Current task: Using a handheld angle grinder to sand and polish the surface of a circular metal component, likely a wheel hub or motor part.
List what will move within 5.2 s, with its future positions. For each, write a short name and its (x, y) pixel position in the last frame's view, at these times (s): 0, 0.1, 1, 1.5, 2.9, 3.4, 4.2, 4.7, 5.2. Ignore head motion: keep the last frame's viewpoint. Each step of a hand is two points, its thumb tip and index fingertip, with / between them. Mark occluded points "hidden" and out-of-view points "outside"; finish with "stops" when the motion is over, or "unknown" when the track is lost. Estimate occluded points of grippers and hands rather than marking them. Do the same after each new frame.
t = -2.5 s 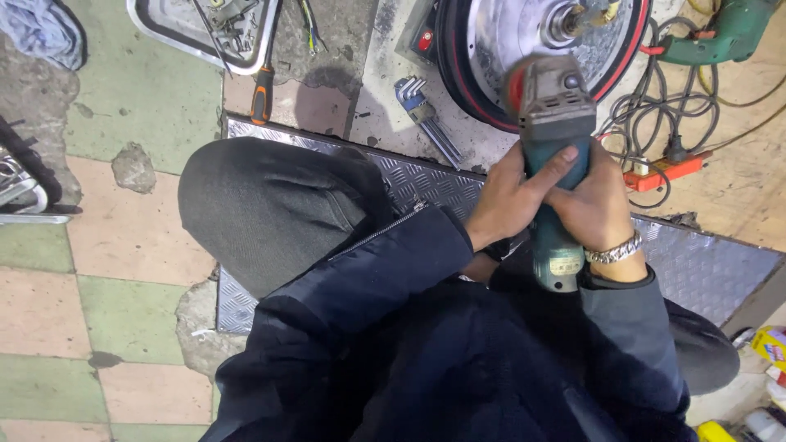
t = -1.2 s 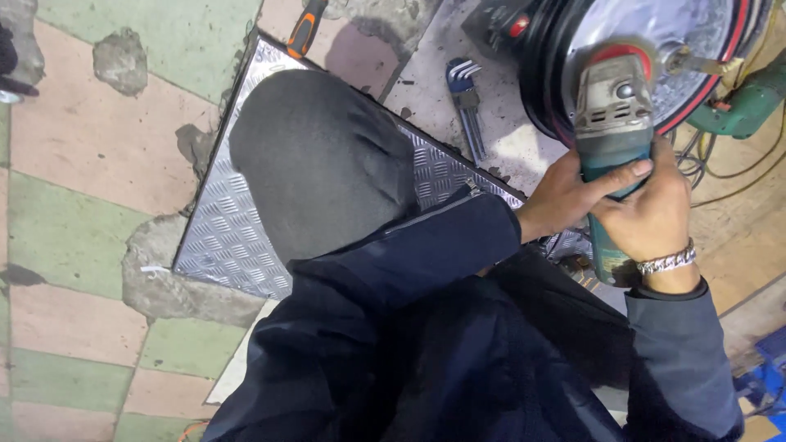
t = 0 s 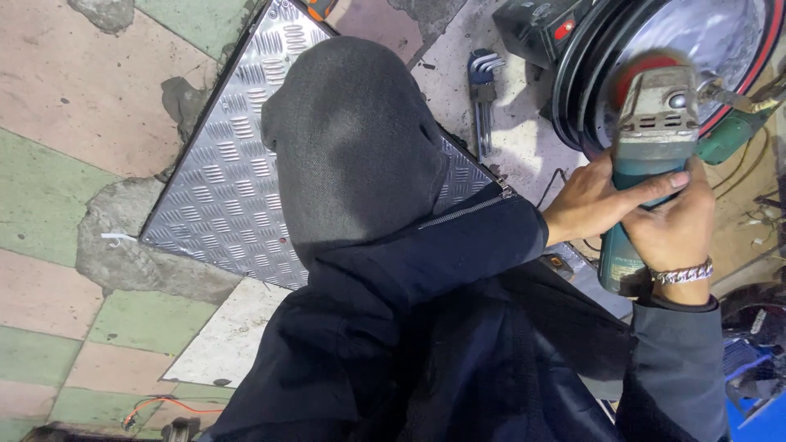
teal angle grinder with red wire brush: (648, 166) (648, 167) (648, 166) (653, 161) (633, 191) (639, 205) (614, 184) (600, 160) (545, 115)
left hand: (669, 190)/(662, 155) (667, 191)/(660, 153) (666, 189)/(669, 153) (670, 179)/(677, 159) (648, 212)/(648, 180) (672, 234)/(669, 207) (651, 197)/(618, 171) (647, 187)/(608, 144) (600, 116)/(559, 107)
right hand: (625, 186)/(657, 151) (626, 186)/(656, 153) (626, 190)/(660, 156) (634, 183)/(664, 156) (615, 214)/(648, 176) (629, 231)/(636, 231) (597, 199)/(619, 175) (600, 150)/(598, 136) (511, 107)/(531, 95)

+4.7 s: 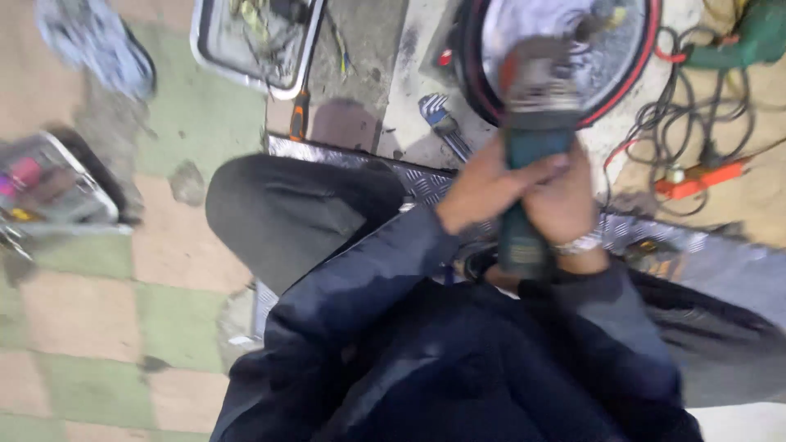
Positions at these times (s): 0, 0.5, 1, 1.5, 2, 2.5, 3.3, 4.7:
teal angle grinder with red wire brush: (537, 150) (467, 136) (499, 136) (519, 133) (534, 128) (534, 122) (550, 110) (552, 104)
left hand: (569, 160)/(547, 131) (495, 121)/(477, 124) (532, 118)/(502, 131) (567, 118)/(519, 127) (593, 128)/(533, 129) (590, 127)/(537, 120) (593, 127)/(551, 113) (581, 115)/(543, 106)
right hand: (530, 142)/(537, 128) (433, 143)/(462, 123) (477, 144)/(491, 125) (496, 140)/(511, 115) (511, 119)/(514, 107) (513, 107)/(510, 106) (521, 107)/(527, 96) (543, 104)/(536, 94)

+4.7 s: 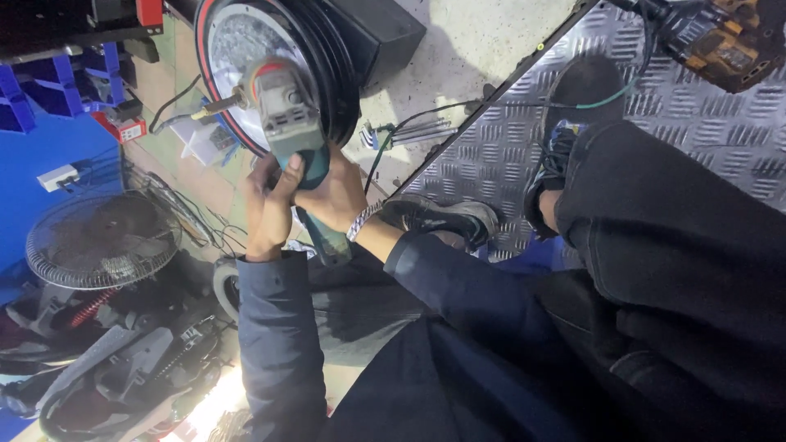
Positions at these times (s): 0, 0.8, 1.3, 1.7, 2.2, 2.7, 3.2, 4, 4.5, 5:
left hand: (300, 153)/(303, 161) (298, 161)/(305, 172) (299, 164)/(307, 169) (299, 161)/(308, 164) (301, 167)/(309, 164) (297, 167)/(303, 160) (308, 172)/(305, 156) (315, 172)/(304, 162) (318, 178)/(304, 161) (319, 187)/(303, 173)

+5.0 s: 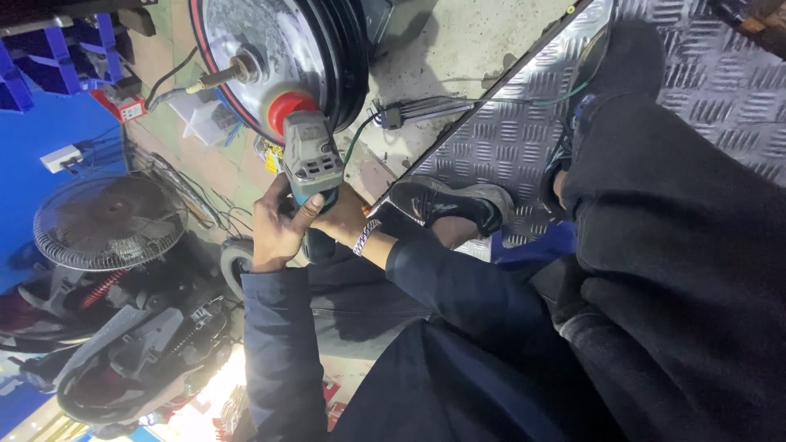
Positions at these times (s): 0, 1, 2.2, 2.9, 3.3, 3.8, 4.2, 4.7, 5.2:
left hand: (322, 197)/(307, 181) (325, 199)/(309, 179) (320, 200)/(307, 178) (297, 177)/(297, 204) (302, 169)/(306, 198) (309, 173)/(319, 189) (308, 172)/(318, 177) (311, 169)/(311, 194) (293, 177)/(307, 195)
right hand: (287, 194)/(310, 153) (291, 199)/(318, 156) (286, 206)/(315, 159) (292, 214)/(319, 171) (302, 205)/(325, 159) (304, 212)/(330, 165) (302, 208)/(335, 156) (293, 203)/(329, 163) (285, 209)/(317, 169)

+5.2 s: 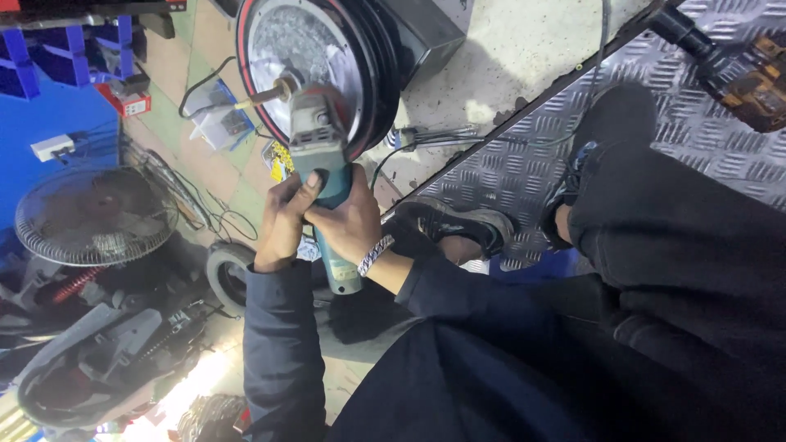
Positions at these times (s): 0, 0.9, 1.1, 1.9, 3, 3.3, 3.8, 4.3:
teal angle grinder with red wire brush: (327, 182) (411, 153) (452, 128) (440, 116) (414, 112) (400, 117) (386, 120) (385, 122)
left hand: (319, 173)/(325, 192) (393, 172)/(413, 136) (423, 159)/(452, 111) (423, 165)/(460, 92) (407, 158)/(424, 87) (388, 169)/(410, 94) (370, 181)/(387, 97) (357, 196)/(385, 86)
right hand: (305, 203)/(336, 168) (407, 185)/(397, 129) (475, 151)/(461, 91) (459, 124)/(439, 75) (433, 123)/(396, 76) (424, 126)/(392, 90) (418, 130)/(379, 87) (417, 122)/(378, 86)

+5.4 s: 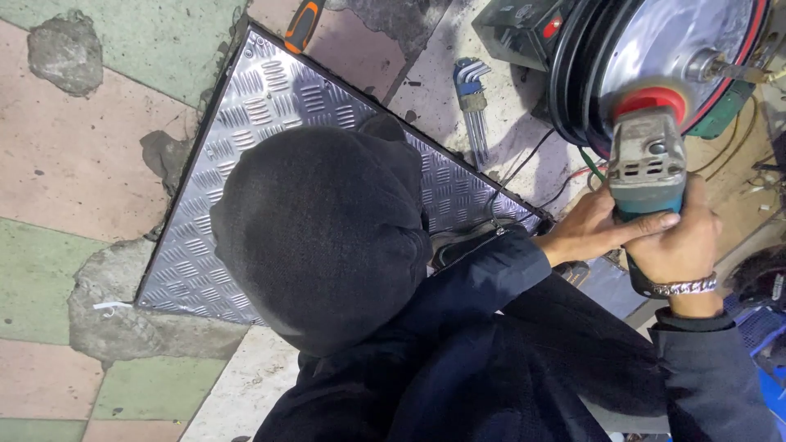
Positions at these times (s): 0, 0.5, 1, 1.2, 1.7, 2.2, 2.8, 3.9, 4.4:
teal angle grinder with red wire brush: (648, 188) (661, 188) (664, 179) (667, 175) (655, 196) (655, 193) (660, 188) (644, 196) (698, 200)
left hand: (662, 231)/(667, 184) (676, 223)/(667, 160) (681, 208)/(671, 154) (685, 205)/(677, 160) (674, 234)/(679, 195) (673, 230)/(675, 187) (679, 228)/(680, 172) (654, 244)/(664, 196) (647, 186)/(624, 185)
right hand: (634, 209)/(669, 187) (651, 206)/(675, 182) (655, 200)/(680, 166) (653, 195)/(676, 159) (640, 224)/(679, 194) (645, 214)/(682, 187) (648, 210)/(688, 178) (629, 224)/(675, 179) (641, 220)/(699, 202)

